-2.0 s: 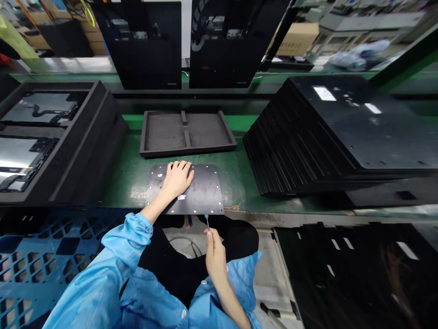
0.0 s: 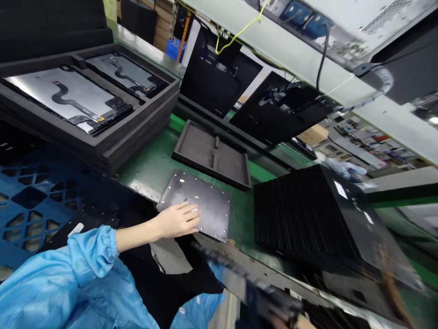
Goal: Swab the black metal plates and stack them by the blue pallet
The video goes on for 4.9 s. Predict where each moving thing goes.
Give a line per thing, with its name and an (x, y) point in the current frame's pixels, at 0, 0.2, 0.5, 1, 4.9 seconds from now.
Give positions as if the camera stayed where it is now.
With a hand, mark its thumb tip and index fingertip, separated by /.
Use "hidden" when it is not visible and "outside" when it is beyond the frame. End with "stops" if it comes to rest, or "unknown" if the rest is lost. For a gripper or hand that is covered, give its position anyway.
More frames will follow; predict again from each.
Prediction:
thin metal swab tool: hidden hidden (248, 155) (248, 119) (165, 248)
display panel with flex cable: hidden hidden (215, 154) (211, 144) (199, 143)
left hand: (195, 228)/(199, 218) (191, 228)/(197, 205) stops

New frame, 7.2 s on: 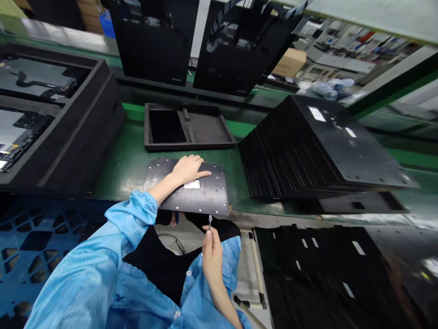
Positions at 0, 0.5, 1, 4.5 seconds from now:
thin metal swab tool: hidden hidden (212, 220) (185, 107)
left hand: (211, 173)/(202, 164) (211, 172)/(203, 164) (211, 172)/(202, 163) (194, 214)/(196, 187)

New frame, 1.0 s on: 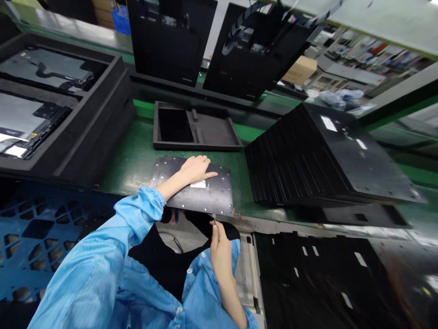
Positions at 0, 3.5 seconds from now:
thin metal swab tool: (215, 220) (195, 106)
left hand: (217, 173)/(208, 163) (199, 213)/(202, 187)
right hand: (217, 227)/(210, 222) (186, 109)/(187, 113)

